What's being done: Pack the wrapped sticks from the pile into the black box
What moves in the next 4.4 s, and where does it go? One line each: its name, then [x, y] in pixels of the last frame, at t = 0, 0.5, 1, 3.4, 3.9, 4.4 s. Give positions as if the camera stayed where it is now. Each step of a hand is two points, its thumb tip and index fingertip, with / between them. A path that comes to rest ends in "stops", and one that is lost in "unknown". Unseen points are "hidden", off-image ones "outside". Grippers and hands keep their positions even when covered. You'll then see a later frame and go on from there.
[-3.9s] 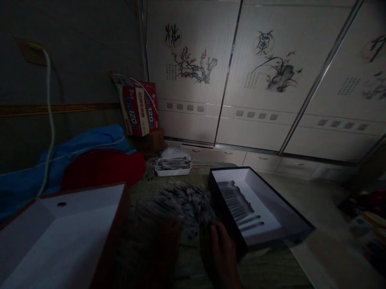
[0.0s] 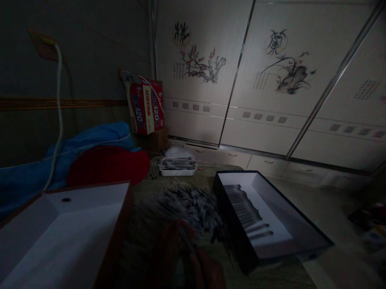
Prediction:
wrapped dark stick: [186, 240] [187, 236] [186, 243] [248, 210] [251, 220] hidden
left hand: [180, 220]/[184, 226] [184, 221]/[188, 226] [182, 221]/[186, 229] [171, 219]/[176, 216] stops

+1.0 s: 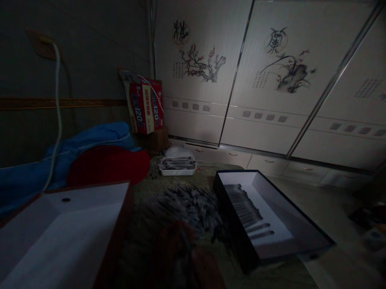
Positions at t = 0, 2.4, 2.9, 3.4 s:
wrapped dark stick: [186, 242] [248, 209] [251, 219] hidden
left hand: [182, 220]/[186, 228] [171, 218]/[176, 216] stops
right hand: [194, 251]/[188, 256] [257, 223]/[248, 216] [257, 231]/[261, 232] unknown

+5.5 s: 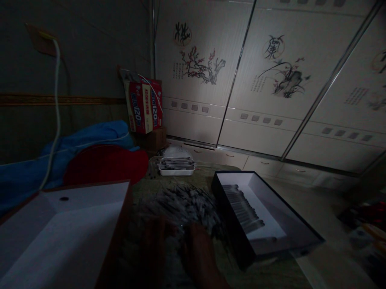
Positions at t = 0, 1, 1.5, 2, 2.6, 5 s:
wrapped dark stick: hidden hidden [179, 226] [180, 226] [181, 226] [186, 230]
left hand: [162, 218]/[169, 227] [168, 219]/[166, 220] [179, 221]/[176, 223] unknown

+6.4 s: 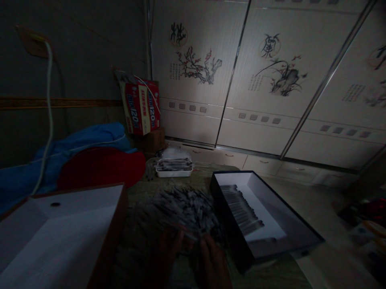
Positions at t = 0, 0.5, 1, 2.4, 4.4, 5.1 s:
wrapped dark stick: [183, 232] [185, 231] hidden [184, 238] [252, 220] [247, 213]
left hand: [184, 228]/[184, 232] [187, 235]/[187, 235] [187, 225]/[192, 222] [173, 216]/[173, 215] [172, 222]/[174, 218] [166, 220]/[169, 218]
right hand: [198, 255]/[197, 244] [197, 249]/[198, 234] [216, 237]/[213, 229] [194, 251]/[187, 251] [270, 216]/[266, 221] [261, 215]/[257, 223]

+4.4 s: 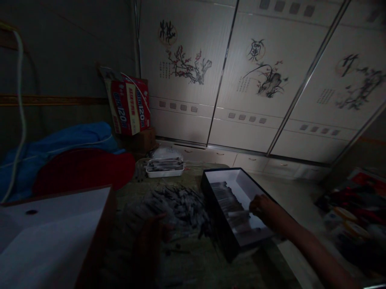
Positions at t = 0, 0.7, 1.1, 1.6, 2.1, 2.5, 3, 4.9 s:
wrapped dark stick: hidden hidden hidden hidden [177, 244] [174, 227] [165, 229] [170, 230]
left hand: [162, 221]/[164, 217] [156, 220]/[159, 217] [148, 221]/[151, 218] [146, 221]/[148, 218] [159, 221]/[160, 221] [179, 229]/[179, 237] [158, 219]/[161, 222] unknown
right hand: [255, 209]/[252, 214] [247, 209]/[244, 216] [200, 241]/[196, 245] outside/[170, 266] [188, 268]/[185, 254] [188, 243]/[186, 248] [195, 249]/[184, 245] [187, 245]/[176, 241]

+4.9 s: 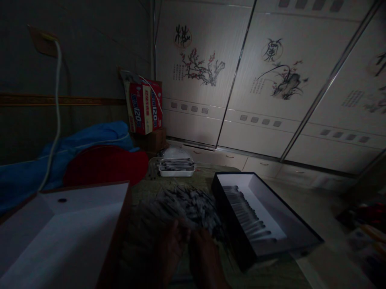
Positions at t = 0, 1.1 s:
right hand: [199, 246]/[188, 240] [206, 241]/[204, 245]

